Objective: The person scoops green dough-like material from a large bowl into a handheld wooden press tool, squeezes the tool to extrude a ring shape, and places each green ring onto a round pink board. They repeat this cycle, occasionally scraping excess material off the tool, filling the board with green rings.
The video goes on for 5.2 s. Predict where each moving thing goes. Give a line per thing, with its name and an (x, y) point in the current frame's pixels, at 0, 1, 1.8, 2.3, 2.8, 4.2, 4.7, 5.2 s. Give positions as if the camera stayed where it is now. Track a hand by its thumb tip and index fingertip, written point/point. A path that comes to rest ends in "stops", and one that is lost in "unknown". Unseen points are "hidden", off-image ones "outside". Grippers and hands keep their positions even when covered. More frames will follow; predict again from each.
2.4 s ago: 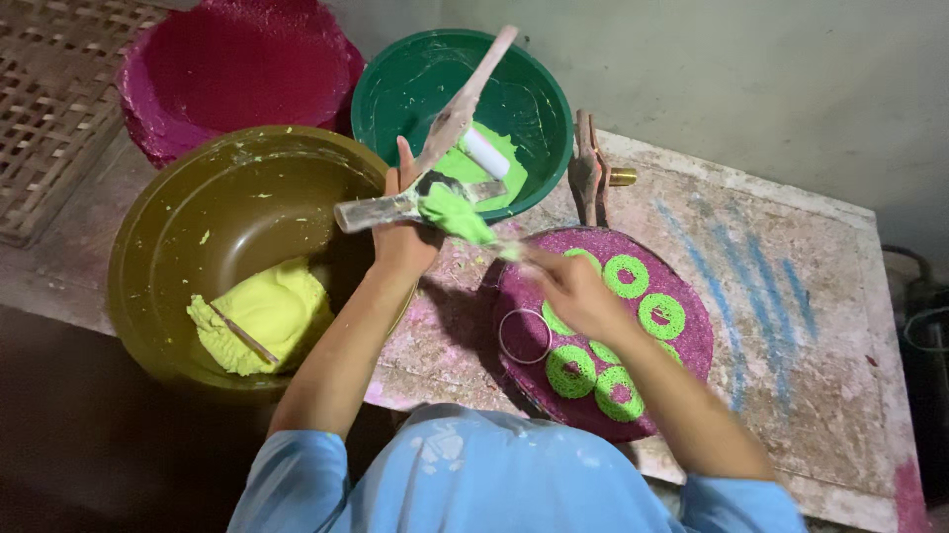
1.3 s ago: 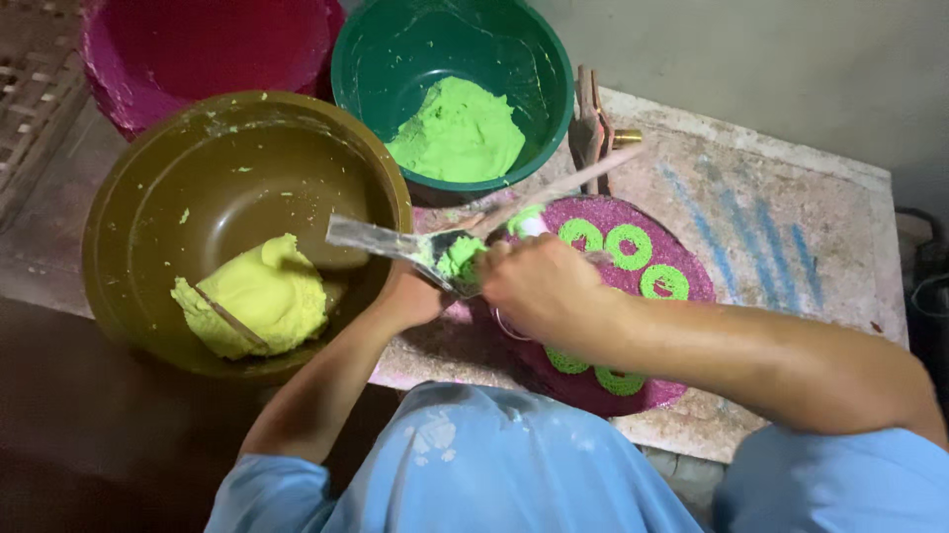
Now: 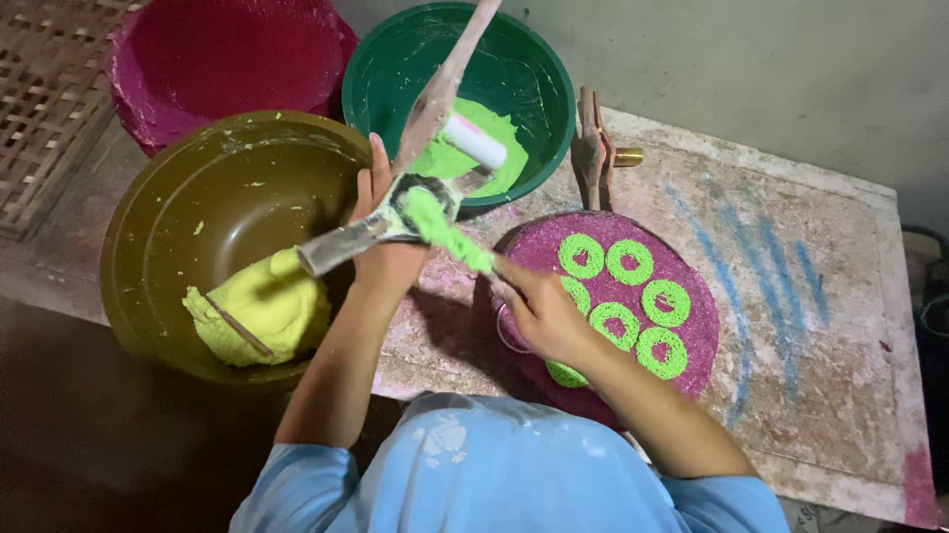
wooden dough press with gray handle and green residue: (415, 201) (400, 216) (401, 232) (531, 288) (616, 365) (596, 315) (584, 311) (555, 303)
narrow wooden spatula for green dough: (472, 255) (567, 185) (545, 73) (463, 177) stops
left hand: (443, 214)/(404, 156) (400, 267)/(401, 240) (412, 276)/(416, 217) (486, 343)/(517, 332) (576, 398)/(585, 346) (487, 251)/(507, 239) (469, 250)/(494, 248) (441, 229)/(465, 236)
right hand: (503, 286)/(492, 258) (608, 224)/(589, 208) (608, 106)/(585, 93) (631, 208)/(590, 128) (782, 359)/(788, 293) (662, 338)/(642, 377) (622, 337)/(634, 378) (589, 334)/(597, 364)

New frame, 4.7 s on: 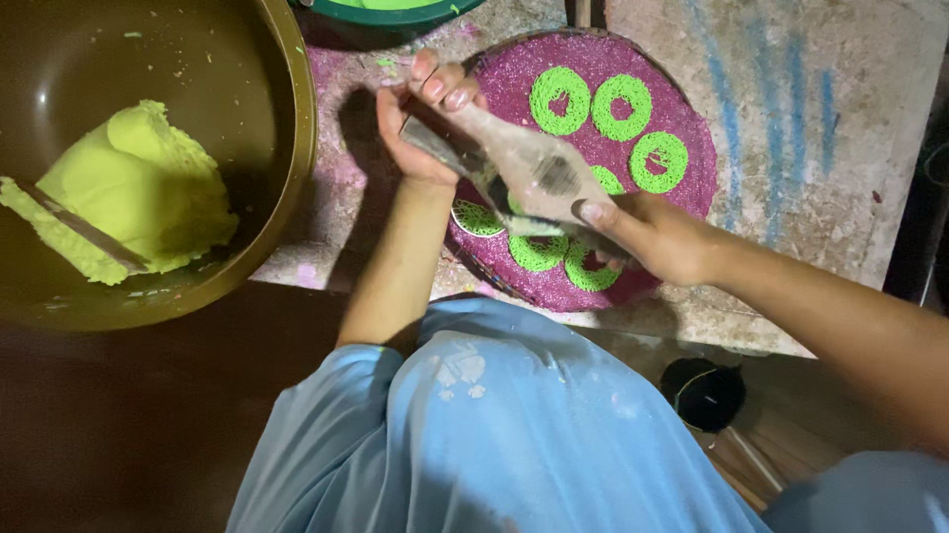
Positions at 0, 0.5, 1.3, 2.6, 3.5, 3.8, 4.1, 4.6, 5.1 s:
wooden dough press with gray handle and green residue: (537, 178) (498, 168) (803, 153) (717, 133) stops
reddish wooden dough press with yellow residue: (584, 12) (584, 12) (584, 12) outside (520, 167) (524, 156) (587, 130) (571, 115) (386, 323)
thin white ring mold: (477, 212) (477, 212) (492, 206) (360, 212) stops
left hand: (379, 87)/(416, 82) (330, 53)/(369, 65) (494, 240)/(473, 144) (436, 183)/(415, 133) (404, 56)/(419, 86) (408, 26)/(423, 56) outside/(496, 30) outside/(500, 7) (439, 367)/(448, 326)
right hand: (583, 205)/(593, 247) (544, 202)/(552, 233) (779, 190)/(786, 198) outside (570, 190)/(567, 225) (572, 178)/(563, 220) (635, 154)/(633, 186) (615, 140)/(607, 154) (468, 363)/(460, 248)

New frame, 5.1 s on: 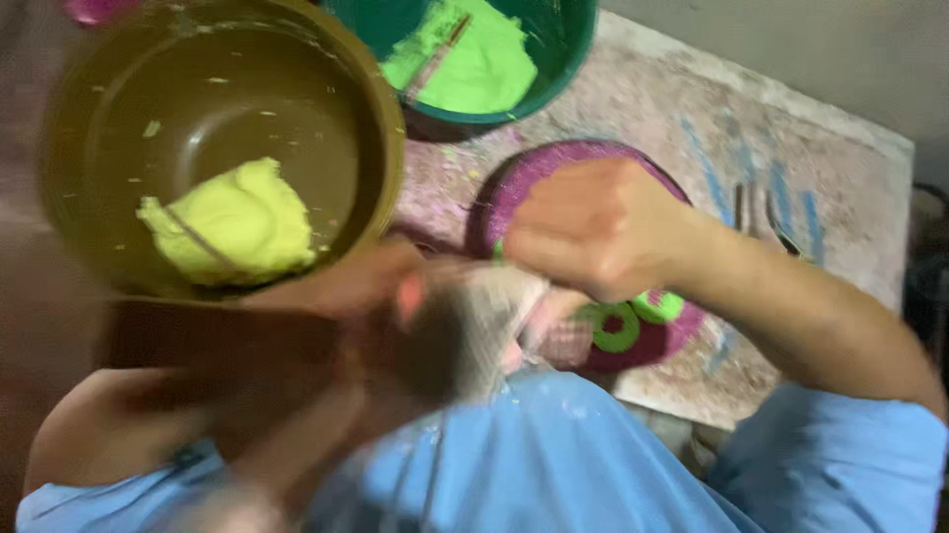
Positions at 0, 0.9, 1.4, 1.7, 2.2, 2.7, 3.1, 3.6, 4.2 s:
reddish wooden dough press with yellow residue: (445, 333) (247, 218) (101, 216) (109, 222) (142, 183) (249, 202) (167, 148) (155, 142) (188, 165)
flat brown spatula for yellow dough: (197, 237) hidden hidden (223, 190) (276, 200) (213, 210) (188, 168) (230, 185) (229, 160)
left hand: (487, 368)/(494, 341) (244, 278)/(276, 274) (130, 208)/(120, 192) (140, 212)/(143, 208) (160, 182)/(58, 119) (249, 218)/(242, 171) (190, 156)/(127, 108) (164, 141)/(86, 91) (187, 153)/(76, 84)
right hand: (524, 338)/(526, 255) (318, 75)/(254, 64) (214, 227)/(231, 212) (245, 203)/(240, 195) (312, 208)/(302, 198) (265, 220)/(242, 202) (254, 206)/(186, 157) (264, 208)/(239, 174) (257, 153)/(262, 145)

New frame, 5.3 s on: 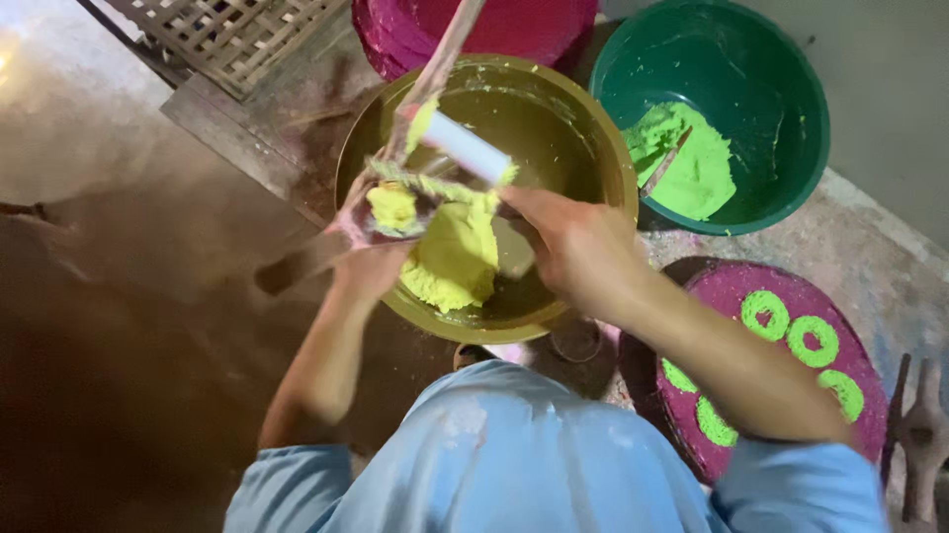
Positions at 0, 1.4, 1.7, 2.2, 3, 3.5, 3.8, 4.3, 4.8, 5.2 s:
reddish wooden dough press with yellow residue: (393, 200) (702, 407) (777, 476) (860, 524) (812, 466) (835, 514) outside (841, 463) (790, 430) (781, 426)
flat brown spatula for yellow dough: (460, 192) (429, 249) stops
round pink mesh mat with green dough rings: (771, 373) (771, 373) (771, 373) (771, 373) (771, 373) (771, 373) (744, 389) (767, 404) stops
round woven tray with purple lining: (768, 373) (768, 373) (768, 373) (768, 373) (768, 373) (768, 373) (742, 388) (766, 404) stops
left hand: (437, 205)/(424, 168) (664, 425)/(664, 384) (737, 501)/(753, 465) (835, 395)/(933, 365) (756, 327)/(776, 339) (688, 345)/(702, 311) (638, 427)/(619, 363) (751, 319)/(781, 307) (726, 297)/(752, 309) (724, 293)/(755, 315)
right hand: (526, 239)/(503, 201) (838, 474)/(874, 412) outside/(898, 511) outside outside outside/(823, 531) outside outside/(796, 496) (828, 480)/(770, 503) (818, 483)/(771, 485)

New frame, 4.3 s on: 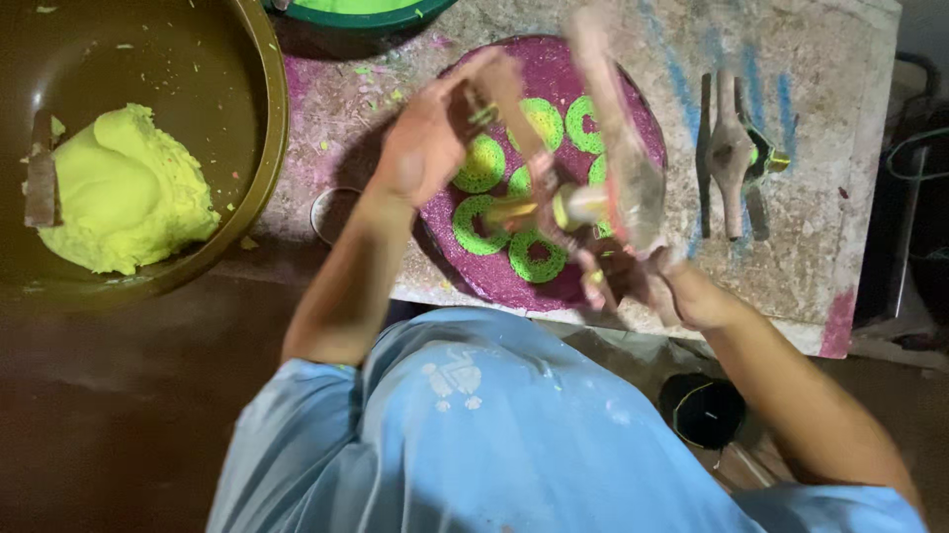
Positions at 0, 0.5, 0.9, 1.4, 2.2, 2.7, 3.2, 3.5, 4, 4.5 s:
reddish wooden dough press with yellow residue: (590, 204) (555, 195) (549, 196) (625, 247) (625, 194) (598, 176) (660, 223) (645, 227) (683, 176) (661, 160)
left hand: (429, 85)/(492, 55) (420, 71)/(455, 73) (418, 67)/(459, 79) (509, 100)/(547, 120) (530, 52)/(560, 67) (503, 42)/(529, 62) (593, 94)/(609, 111) (590, 93)/(607, 118) (632, 21)/(647, 48) (609, 19)/(626, 44)
right hand: (674, 255)/(587, 254) (602, 225)/(581, 270) (598, 233)/(583, 252) (679, 286)/(652, 310) (688, 232)/(645, 252) (639, 212)/(629, 247) (715, 267)/(686, 301) (693, 268)/(673, 305) (739, 218)/(713, 254) (707, 196)/(698, 233)

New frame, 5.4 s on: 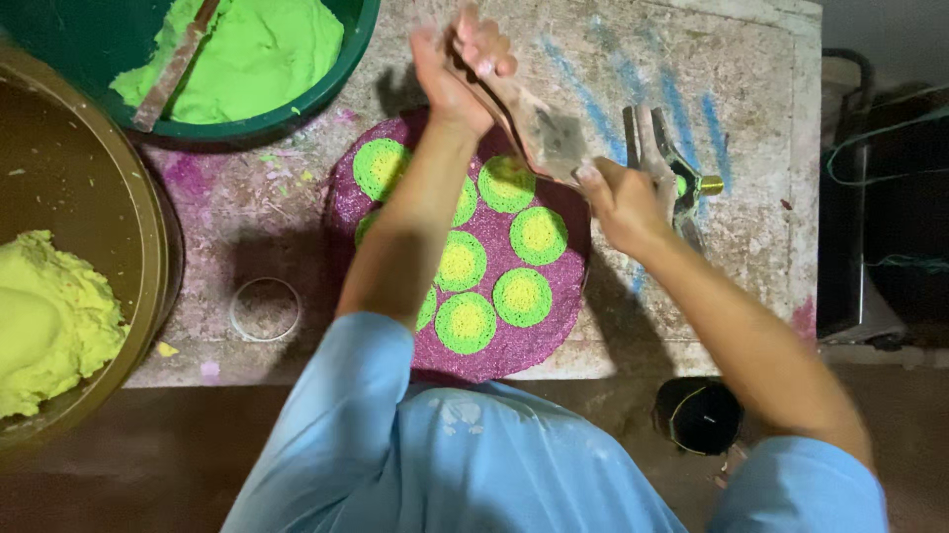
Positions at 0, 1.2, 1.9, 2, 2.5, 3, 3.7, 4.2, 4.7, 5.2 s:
reddish wooden dough press with yellow residue: (546, 136) (548, 87) (548, 87) (548, 87) (548, 87) (548, 87) (537, 81) (613, 133) (265, 462) outside
thin white ring mold: (265, 309) (265, 309) (265, 309) (265, 309) (265, 309) (265, 309) (265, 309) (291, 274) (295, 349) (295, 349)
round pink mesh mat with green dough rings: (460, 246) (453, 239) (450, 236) (454, 235) (712, 132) (750, 96) (720, 95) stops
left hand: (424, 2)/(465, 33) (343, 270)/(336, 267) (343, 257)/(338, 237) (343, 256)/(340, 237) (618, 95)/(644, 49) (702, 49)/(716, 29) (268, 319)/(239, 306) (312, 303)/(305, 299) (308, 432)/(312, 397) (239, 484)/(254, 443)
right hand: (583, 169)/(584, 171) (544, 169)/(555, 147) (547, 160)/(539, 150) (555, 158)/(546, 145) (873, 79)/(872, 56) (885, 47)/(903, 19) (551, 135)/(572, 92) (597, 199)/(578, 186) (366, 464)/(366, 408) (337, 519)/(379, 449)

